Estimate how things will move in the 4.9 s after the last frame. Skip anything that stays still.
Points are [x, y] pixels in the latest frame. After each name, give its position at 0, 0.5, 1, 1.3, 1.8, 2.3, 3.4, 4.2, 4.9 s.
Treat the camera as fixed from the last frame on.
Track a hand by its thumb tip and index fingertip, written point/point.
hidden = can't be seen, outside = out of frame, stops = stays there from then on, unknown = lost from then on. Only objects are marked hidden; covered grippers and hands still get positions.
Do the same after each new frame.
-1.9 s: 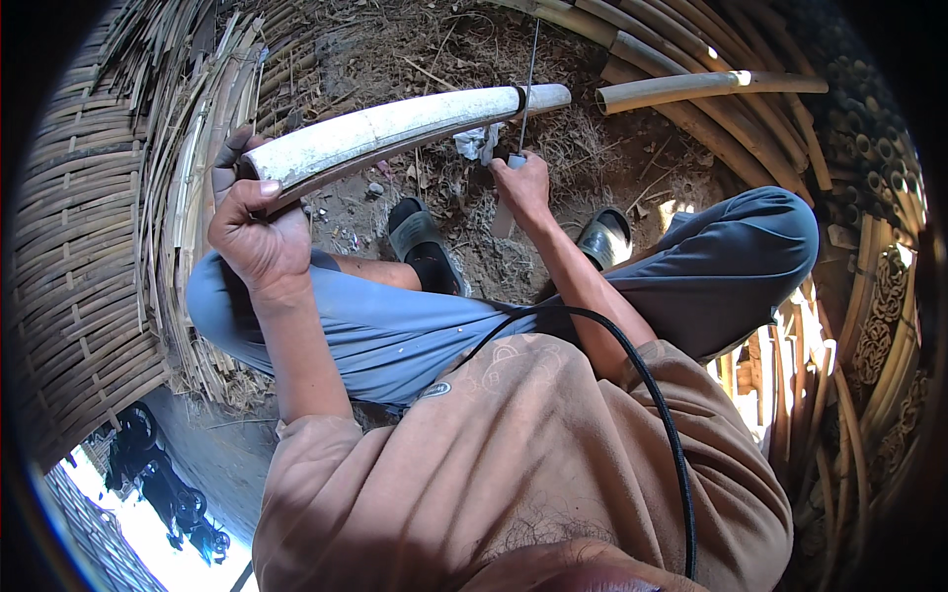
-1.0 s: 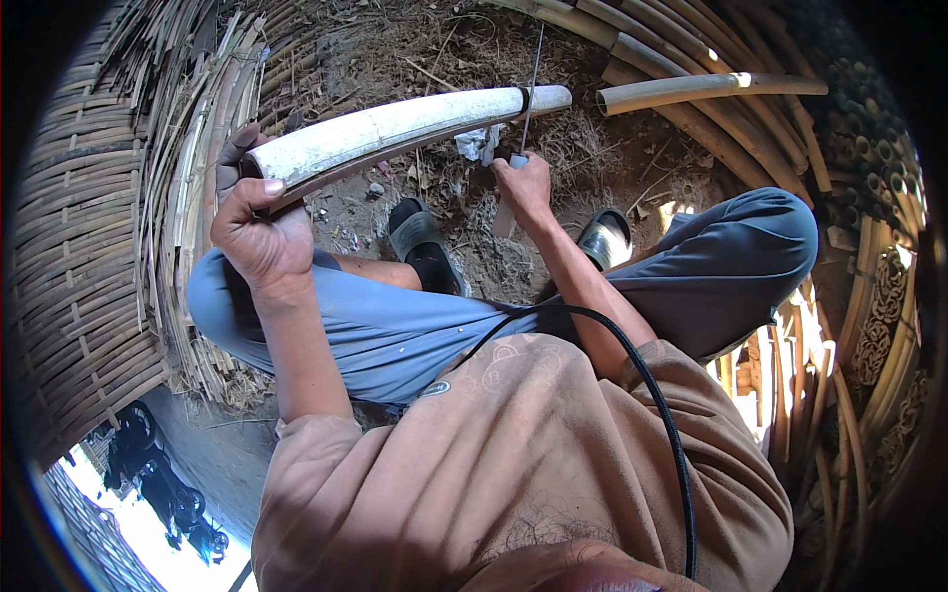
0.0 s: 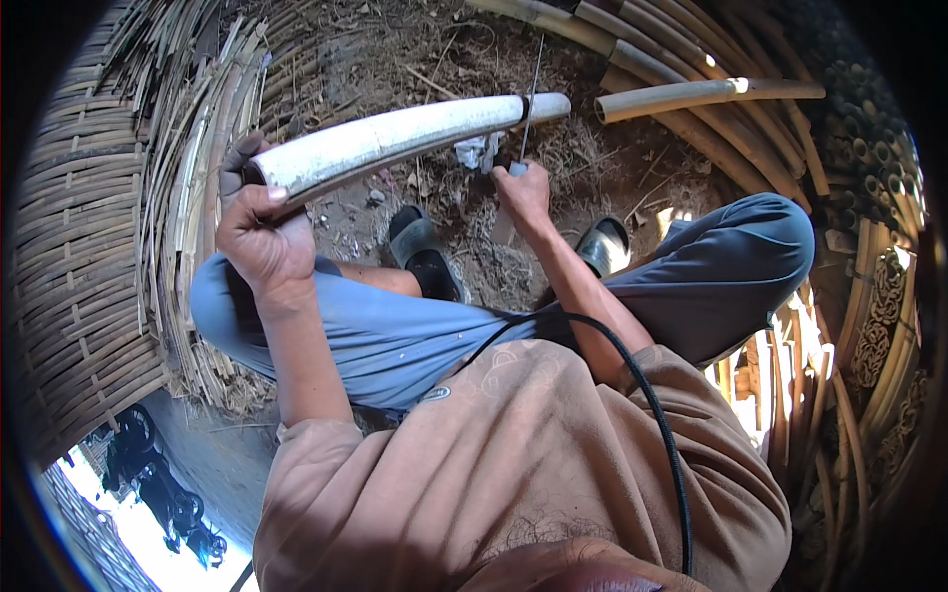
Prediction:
whitish split bamboo section: [406, 133] [415, 139] [414, 137] [421, 138] [410, 136] [417, 131] [433, 114] hidden hidden
machete: [529, 118] [492, 137] [490, 130] [533, 135] [530, 141] [543, 150] [525, 150] [556, 85] [746, 388]
left hand: [261, 203]/[255, 142] [287, 202]/[270, 145] [286, 192]/[268, 142] [283, 191]/[269, 144] [259, 175]/[254, 148] [247, 161]/[254, 146] [245, 145]/[230, 130] outside outside
right hand: [499, 173]/[507, 177] [483, 192]/[490, 188] [492, 188]/[494, 184] [517, 188]/[517, 189] [513, 188]/[515, 191] [519, 188]/[518, 194] [502, 179]/[505, 185] [524, 152]/[526, 148] [701, 414]/[708, 414]

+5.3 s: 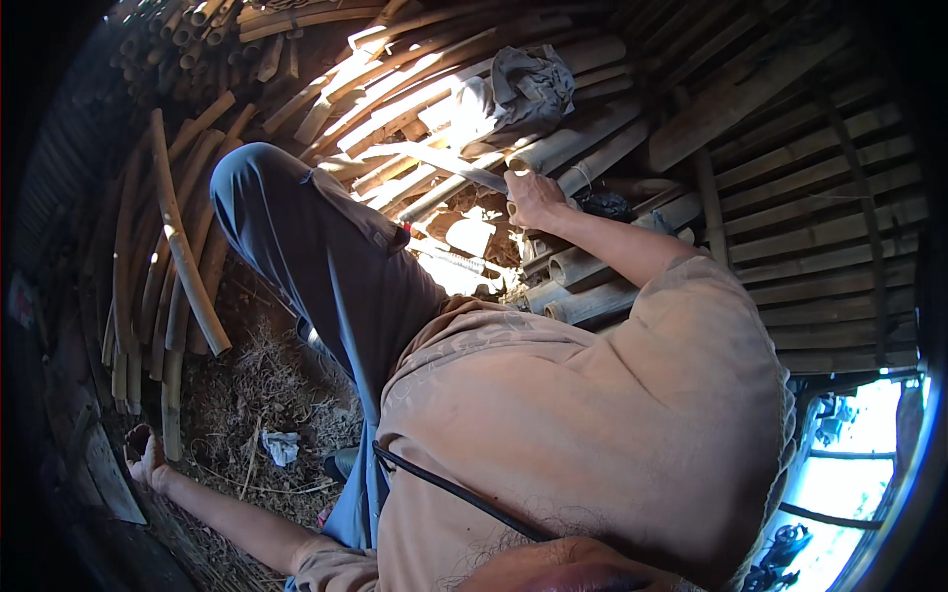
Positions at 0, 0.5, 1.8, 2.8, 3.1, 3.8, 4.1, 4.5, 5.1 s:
machete: [467, 170] [467, 162] hidden hidden [46, 183] [232, 412] [243, 421] [239, 428] [245, 415]
tan bamboo tube: [601, 158] [603, 155] hidden [62, 420] [108, 524] [195, 551] [193, 538] [187, 540] [196, 546]
left hand: [123, 446]/[121, 438] [118, 436]/[115, 429] [52, 392]/[50, 390] [117, 459]/[104, 417] unknown
right hand: [513, 215]/[519, 191] [521, 177]/[516, 167] unknown

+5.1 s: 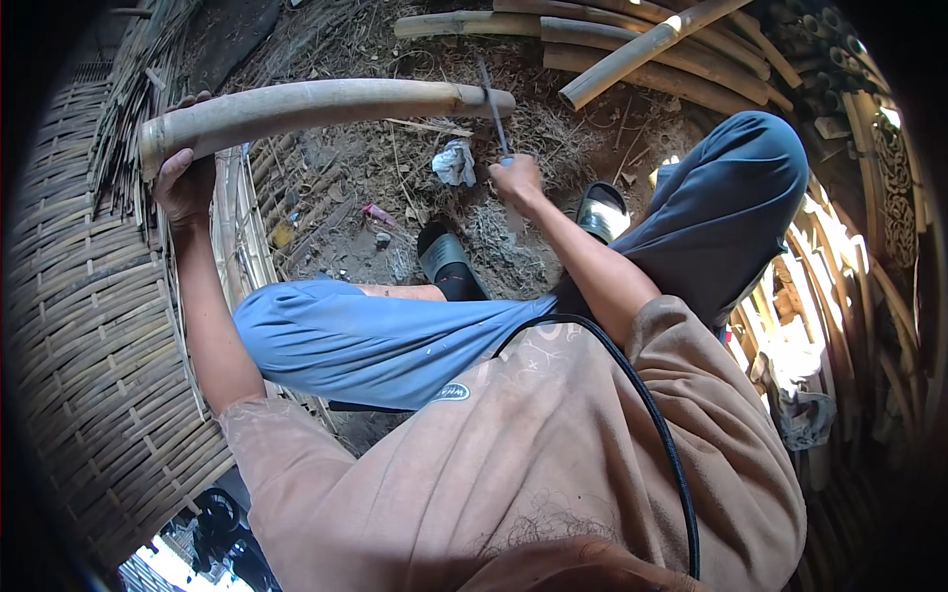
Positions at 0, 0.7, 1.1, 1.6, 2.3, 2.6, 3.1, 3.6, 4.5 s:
machete: [498, 127] [414, 113] [425, 112] [468, 117] [460, 116] [508, 128] [401, 110] [438, 102] [438, 106]
left hand: [186, 154]/[188, 100] [178, 160]/[186, 115] [175, 144]/[186, 101] [174, 118]/[190, 88] [175, 104]/[183, 86] [175, 115]/[170, 100] [158, 153]/[164, 108] [156, 154]/[167, 101] [155, 135]/[170, 96]
right hand: [493, 170]/[496, 171] [456, 177]/[460, 171] [463, 172]/[467, 169] [480, 169]/[483, 166] [469, 172]/[474, 166] [505, 164]/[515, 162] [462, 167]/[462, 144] [476, 164]/[479, 149] [468, 170]/[475, 158]

